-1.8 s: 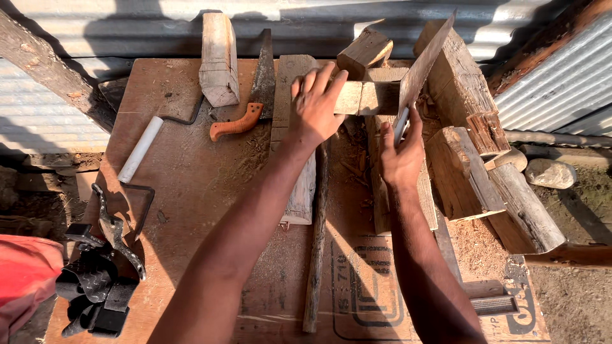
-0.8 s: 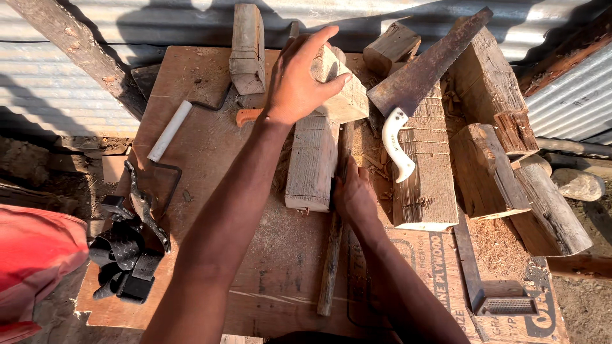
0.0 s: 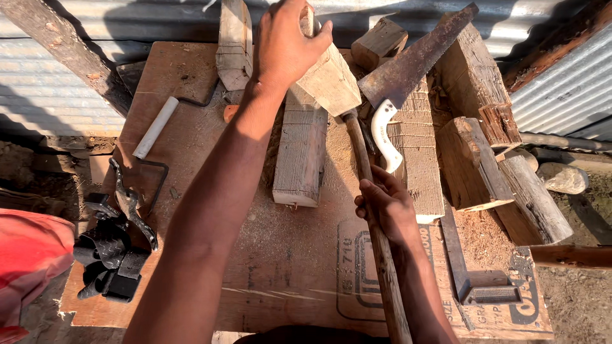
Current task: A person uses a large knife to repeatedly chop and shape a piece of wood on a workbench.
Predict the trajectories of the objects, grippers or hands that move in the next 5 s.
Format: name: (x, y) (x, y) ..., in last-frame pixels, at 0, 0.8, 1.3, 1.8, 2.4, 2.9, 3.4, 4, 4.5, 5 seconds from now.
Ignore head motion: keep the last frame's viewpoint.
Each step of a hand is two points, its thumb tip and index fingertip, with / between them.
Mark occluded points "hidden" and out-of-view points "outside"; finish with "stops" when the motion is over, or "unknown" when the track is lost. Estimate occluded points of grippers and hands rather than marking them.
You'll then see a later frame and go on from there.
short wood block with saw cuts: (323, 69) (321, 70) (314, 68) (325, 73) (341, 64) (356, 81) (347, 91) (387, 107) (401, 111) (351, 74)
axe with long wooden handle: (373, 210) (373, 201) (378, 182) (374, 164) (397, 146) (410, 144) (408, 161) (399, 153) (427, 137) (428, 120)
left hand: (327, 24)/(307, 20) (327, 33)/outside (323, 26)/outside (339, 38)/(327, 4) (317, 33)/(316, 6) (309, 67)/(307, 41) (308, 69)/(317, 39) (332, 137)/(342, 115) (373, 141)/(364, 107) (369, 94)/(340, 52)
right hand: (363, 184)/(367, 167) (365, 162)/(363, 149) (367, 140)/(361, 126) (363, 123)/(360, 107) (396, 118)/(385, 95) (415, 122)/(411, 99) (400, 164)/(404, 133) (431, 113)/(427, 99) (436, 105)/(440, 83) (425, 90)/(455, 55)

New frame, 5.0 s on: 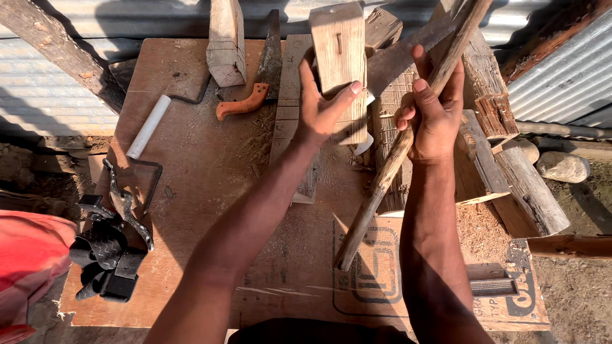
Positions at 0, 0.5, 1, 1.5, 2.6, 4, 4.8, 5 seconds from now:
short wood block with saw cuts: (340, 69) (346, 87) (334, 88) (344, 100) (349, 92) (351, 70) (347, 109) (336, 109)
axe with long wooden handle: (419, 115) (402, 136) (392, 138) (402, 151) (389, 144) (390, 110) (372, 203) (360, 198)
long grey wooden beam: (290, 115) (290, 115) (290, 115) (299, 114) (296, 110) (280, 103) stops
left hand: (360, 89)/(329, 46) (371, 109)/(314, 82) (360, 107)/(307, 93) (366, 120)/(312, 102) (373, 112)/(322, 89) (337, 26)/(355, 30) (331, 72)/(336, 74) (315, 75)/(326, 73)
right hand: (416, 83)/(446, 47) (387, 148)/(403, 92) (375, 171)/(387, 113) (388, 187)/(397, 125) (381, 159)/(384, 116) (392, 108)/(411, 72) (356, 149)/(369, 128) (348, 143)/(364, 121)

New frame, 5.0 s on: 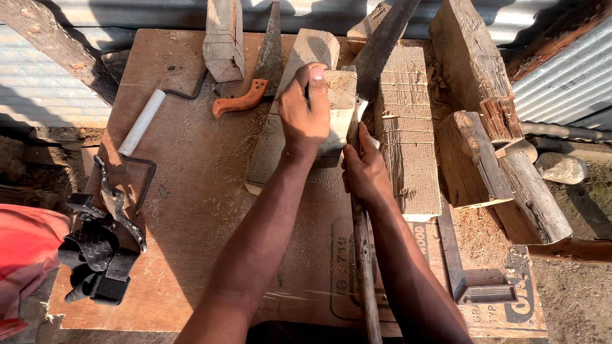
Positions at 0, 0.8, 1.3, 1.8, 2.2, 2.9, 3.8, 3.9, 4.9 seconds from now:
short wood block with saw cuts: (337, 113) (326, 117) (334, 119) (331, 116) (345, 113) (331, 92) (356, 86) stops
white-handled hand saw: (371, 67) (369, 62) (376, 62) (399, 74) (406, 70) stops
axe with long wooden handle: (360, 205) (353, 184) (353, 184) (353, 184) (361, 184) (384, 157) (391, 128) (400, 111) (404, 145)
left hand: (316, 77)/(327, 73) (303, 78)/(316, 73) (314, 81)/(325, 75) (313, 80)/(325, 78) (323, 77)/(334, 73) (304, 49)/(326, 43) (351, 39)/(362, 46) (345, 40)/(356, 42) (344, 41)/(364, 38)
right hand: (348, 146)/(365, 123) (360, 105)/(366, 90) (372, 93)/(377, 82) (434, 111)/(436, 99) (368, 138)/(370, 121) (376, 115)/(390, 84) (388, 124)/(428, 60) (402, 122)/(450, 52) (407, 112)/(455, 69)

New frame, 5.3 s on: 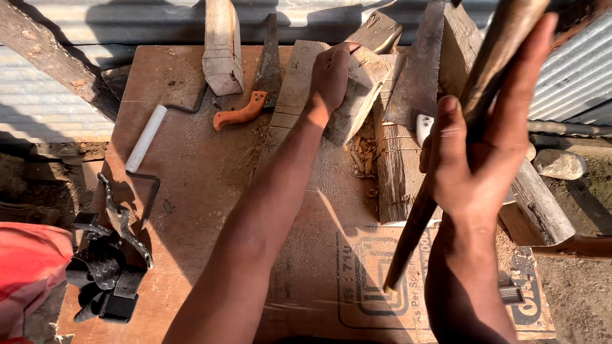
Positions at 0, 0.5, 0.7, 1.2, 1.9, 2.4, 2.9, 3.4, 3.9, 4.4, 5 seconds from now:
axe with long wooden handle: (469, 119) (414, 155) (481, 127) (406, 148) (412, 151) (400, 146) (400, 136) (400, 130) (492, 113) (405, 137) (464, 125)
left hand: (345, 51)/(362, 42) (337, 56)/(357, 46) (343, 53)/(362, 50) (343, 58)/(361, 61) (348, 64)/(353, 74) (343, 42)/(362, 45) (338, 46)/(359, 47) (343, 47)/(341, 63) (345, 46)/(354, 46) (346, 51)/(344, 65) (347, 49)/(362, 60)
right hand: (449, 95)/(553, 30) (411, 120)/(453, 78) (470, 90)/(559, 38) (401, 122)/(441, 76) (401, 129)/(442, 79) (384, 128)/(392, 127) (384, 136)/(394, 129) (381, 134)/(393, 134) (452, 104)/(471, 103) (382, 134)/(391, 136) (438, 126)/(450, 124)

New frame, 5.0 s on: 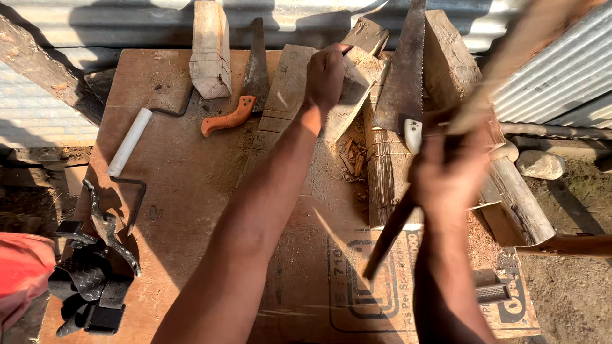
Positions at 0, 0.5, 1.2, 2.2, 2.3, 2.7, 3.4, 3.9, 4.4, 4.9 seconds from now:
short wood block with saw cuts: (354, 91) (341, 89) (336, 90) (320, 88) (318, 87) (325, 90) (333, 86) (346, 98) (340, 93) (330, 91)
axe with long wooden handle: (451, 134) (396, 158) (375, 173) (357, 154) (357, 150) (411, 118) (358, 146) (363, 156) (430, 126) (406, 127)
left hand: (336, 55)/(351, 66) (318, 51)/(340, 47) (310, 54)/(332, 50) (287, 58)/(296, 43) (283, 61)/(290, 45) (300, 58)/(314, 46) (306, 57)/(326, 53) (353, 54)/(355, 44) (336, 48)/(339, 49) (312, 50)/(326, 46)
right hand: (426, 132)/(437, 130) (375, 154)/(380, 157) (358, 156)/(364, 158) (342, 140)/(344, 140) (337, 143)/(344, 145) (386, 102)/(396, 110) (346, 133)/(355, 133) (349, 130)/(356, 134) (414, 99)/(419, 108) (380, 110)/(391, 117)

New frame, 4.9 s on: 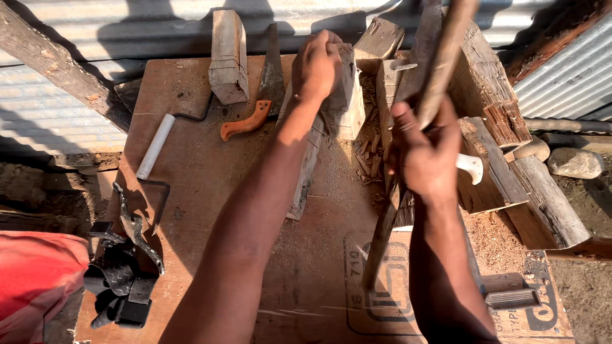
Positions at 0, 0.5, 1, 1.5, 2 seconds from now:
short wood block with saw cuts: (344, 92) (339, 89) (333, 84) (339, 90) (339, 90)
axe with long wooden handle: (421, 124) (369, 142) (360, 133) (418, 114) (396, 128)
left hand: (326, 52)/(339, 47) (318, 49)/(329, 43) (314, 47)/(313, 32) (313, 51)/(318, 35) (318, 50)/(324, 40)
right hand: (393, 108)/(405, 114) (353, 124)/(359, 128) (341, 122)/(349, 128) (394, 89)/(400, 96) (374, 108)/(380, 115)

